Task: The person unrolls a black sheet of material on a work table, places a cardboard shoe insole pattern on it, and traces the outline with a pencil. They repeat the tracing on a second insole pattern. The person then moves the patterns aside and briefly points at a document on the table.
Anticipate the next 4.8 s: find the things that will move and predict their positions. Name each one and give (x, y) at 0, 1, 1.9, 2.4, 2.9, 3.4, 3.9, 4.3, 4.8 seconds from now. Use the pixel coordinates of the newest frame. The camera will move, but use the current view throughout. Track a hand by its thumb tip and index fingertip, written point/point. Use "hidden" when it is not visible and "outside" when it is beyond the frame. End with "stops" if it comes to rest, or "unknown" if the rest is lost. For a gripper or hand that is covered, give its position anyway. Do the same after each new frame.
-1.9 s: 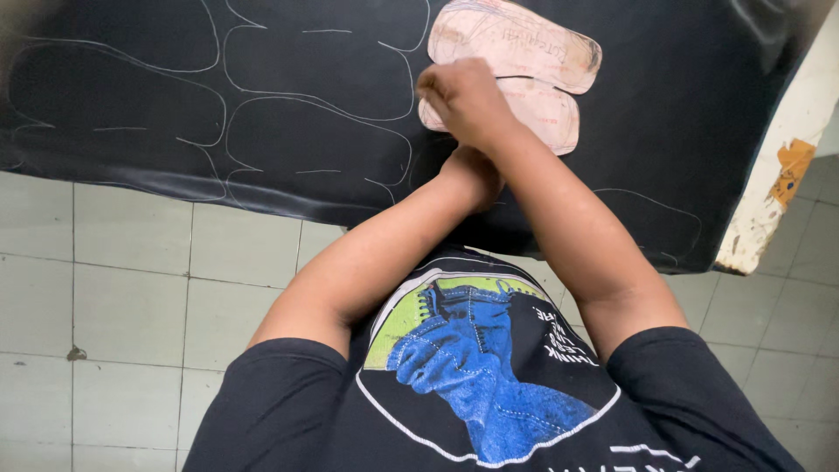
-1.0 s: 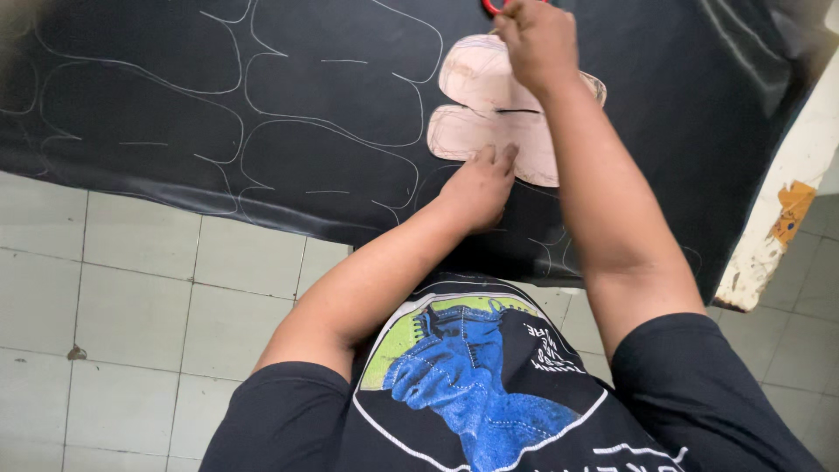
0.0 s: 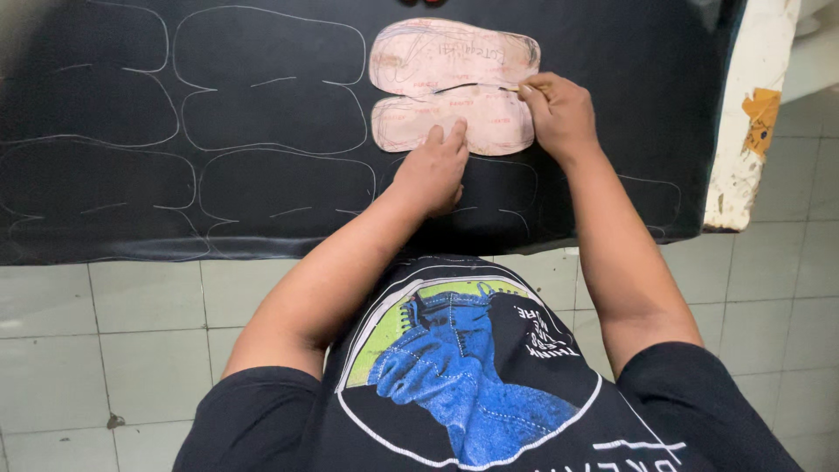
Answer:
pale pink cardboard double insole pattern: (454, 87) (456, 86) (454, 86) (456, 84) (584, 104) (620, 113) stops
thin yellow pencil: (516, 89) (445, 141) (509, 73) (563, 125) (665, 148) (694, 159) stops
left hand: (455, 189)/(459, 145) (448, 104)/(460, 117) (444, 143)/(456, 130) (442, 138)/(445, 124) (505, 144)/(505, 124) (539, 163)/(538, 128) (536, 164)/(542, 132) (536, 165)/(541, 133) (538, 163)/(532, 129)
right hand: (527, 88)/(525, 86) (454, 140)/(447, 140) (498, 69)/(497, 74) (547, 128)/(545, 120) (637, 155)/(641, 147) (668, 162)/(679, 155) (665, 166)/(674, 156) stops

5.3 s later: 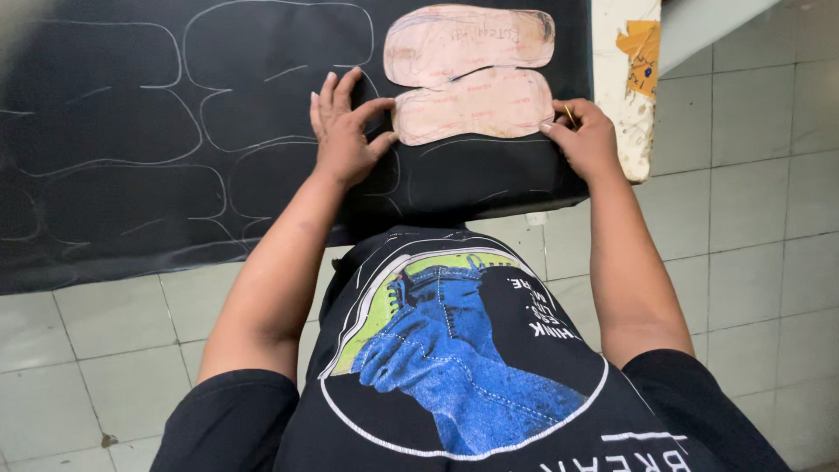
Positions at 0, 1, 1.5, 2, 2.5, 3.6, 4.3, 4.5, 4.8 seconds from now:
pale pink cardboard double insole pattern: (469, 72) (466, 73) (478, 69) (486, 66) (484, 67) (480, 71) (489, 66) stops
thin yellow pencil: (569, 115) (470, 128) (412, 136) hidden hidden outside (555, 58) (562, 62) (582, 118)
left hand: (395, 141)/(391, 106) (471, 145)/(462, 119) (486, 153)/(493, 128) (481, 153)/(484, 137) (483, 151)/(486, 132) (477, 149)/(484, 129) (480, 150)/(488, 132) (479, 149)/(487, 131) (482, 137)/(488, 130)
right hand: (545, 127)/(555, 109) (506, 86)/(509, 86) (403, 126)/(408, 126) (405, 103)/(409, 100) (403, 100)/(405, 99) outside (558, 54)/(556, 53) (572, 65)/(568, 62) (581, 119)/(580, 116)

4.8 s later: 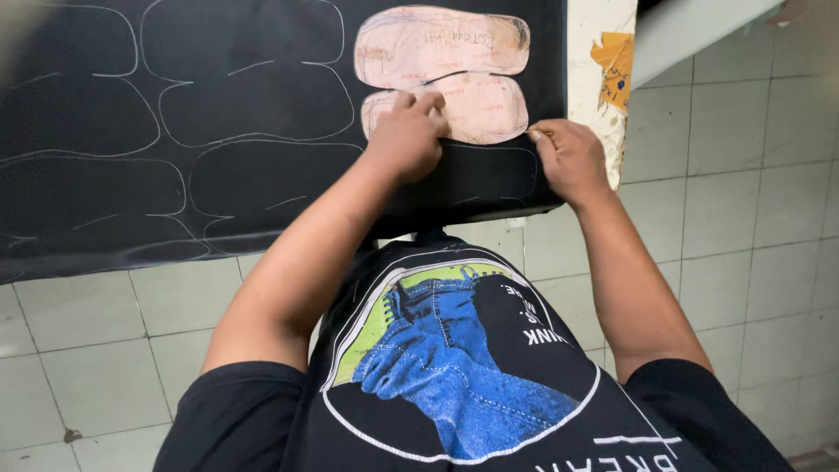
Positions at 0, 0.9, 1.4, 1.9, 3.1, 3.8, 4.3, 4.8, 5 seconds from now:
pale pink cardboard double insole pattern: (442, 75) (450, 71) (442, 70) (439, 74) (295, 108) (289, 112) (282, 114) (225, 147) (217, 169)
thin yellow pencil: (535, 132) (477, 96) (443, 74) (496, 62) (549, 98) (543, 109) (541, 102) (534, 37) (528, 40)
left hand: (433, 147)/(441, 139) (442, 98)/(447, 103) (418, 135)/(438, 113) (413, 132)/(432, 111) (264, 176)/(261, 164) (247, 181)/(245, 172) (241, 183)/(236, 173) (211, 234)/(200, 222) (207, 254)/(197, 243)
right hand: (534, 133)/(533, 130) (411, 145)/(407, 139) (452, 69)/(449, 70) (494, 55)/(492, 61) (552, 85)/(532, 96) (520, 109)/(523, 101) (519, 103)/(522, 100) (510, 41)/(514, 38) (511, 41)/(515, 37)

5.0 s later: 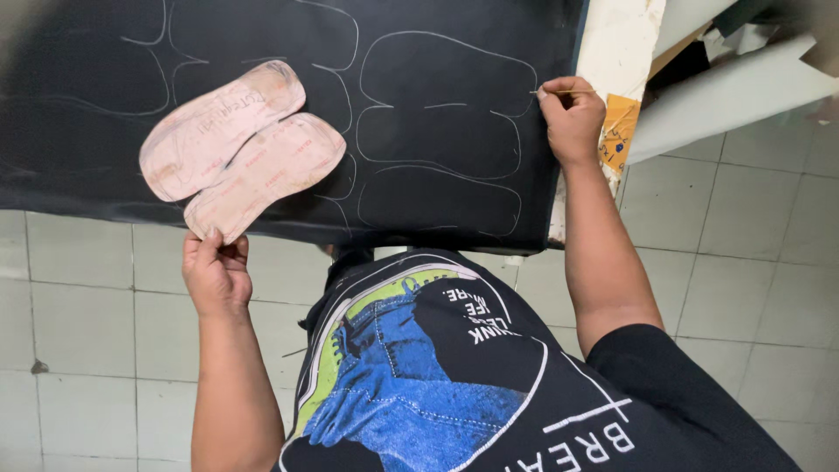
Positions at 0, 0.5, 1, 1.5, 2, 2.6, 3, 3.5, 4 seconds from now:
pale pink cardboard double insole pattern: (243, 149) (201, 164) (203, 185) (173, 194) (83, 221) outside outside outside outside
thin yellow pencil: (564, 92) (427, 94) (422, 83) (449, 24) (322, 36) (276, 46) (297, 13) (288, 24) outside
left hand: (213, 228)/(206, 215) (193, 250)/(185, 238) (193, 267)/(187, 258) (167, 277)/(160, 266) (107, 309)/(93, 299) (50, 320)/(23, 303) outside outside outside
right hand: (547, 90)/(551, 87) (410, 102)/(409, 96) (405, 94)/(405, 91) (426, 29)/(431, 24) (304, 48)/(306, 40) (264, 60)/(263, 54) (275, 16)/(280, 13) (264, 33)/(267, 31) outside

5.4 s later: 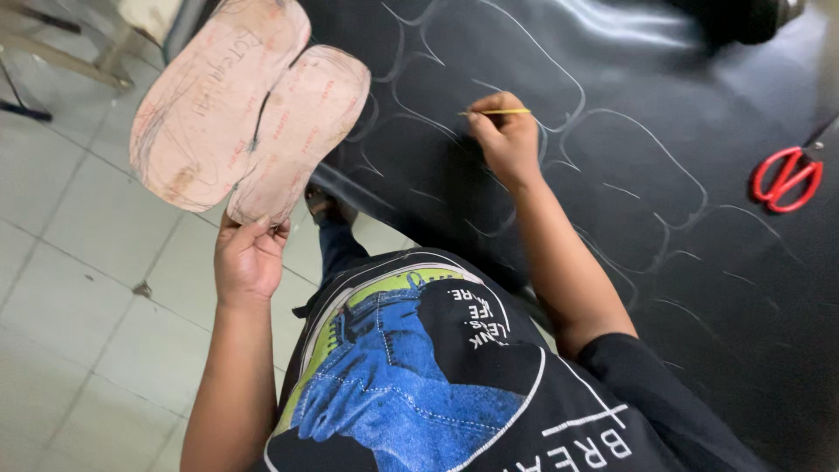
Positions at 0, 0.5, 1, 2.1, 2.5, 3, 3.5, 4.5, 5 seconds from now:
pale pink cardboard double insole pattern: (252, 111) (135, 29) outside (138, 15) outside outside outside outside outside
thin yellow pencil: (498, 111) (459, 64) (477, 46) hidden hidden outside outside outside outside
left hand: (262, 219)/(247, 187) (161, 151)/(151, 119) (181, 127)/(175, 95) (164, 147)/(165, 125) (70, 145)/(81, 137) outside outside outside outside
right hand: (474, 115)/(475, 111) (434, 66)/(438, 64) (458, 43)/(461, 41) (356, 49)/(338, 53) (182, 53)/(185, 53) outside outside outside outside

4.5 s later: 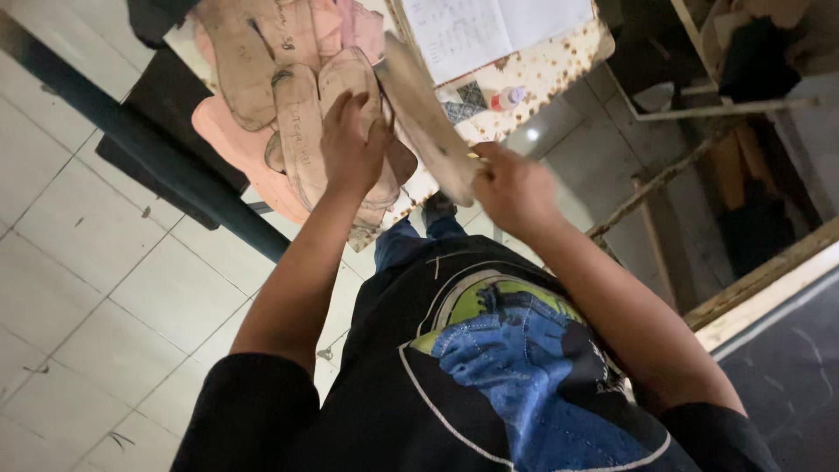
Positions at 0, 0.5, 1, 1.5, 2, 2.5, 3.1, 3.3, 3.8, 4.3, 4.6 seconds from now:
pale pink cardboard double insole pattern: (328, 138) (320, 97) stops
thin yellow pencil: (477, 157) (667, 175) (613, 173) (599, 170) (589, 168) (582, 171) (583, 168) stops
brown cardboard double insole pattern: (427, 118) (651, 105) (585, 111) (579, 107) (573, 97) (571, 94) (572, 86) (572, 86) (572, 84) stops
left hand: (379, 123)/(366, 100) (422, 120)/(434, 62) (414, 115)/(435, 71) (403, 98)/(426, 55) (434, 98)/(430, 32) (436, 76)/(440, 28) (435, 82)/(449, 20) (431, 84)/(448, 22) (437, 71)/(449, 25) (442, 92)/(440, 28) (448, 103)/(428, 39)
right hand: (484, 176)/(481, 150) (631, 179)/(638, 168) (589, 178)/(590, 168) (576, 176)/(577, 169) (567, 175)/(568, 169) (560, 179)/(561, 177) (560, 175)/(560, 173) (559, 175)/(560, 172) stops

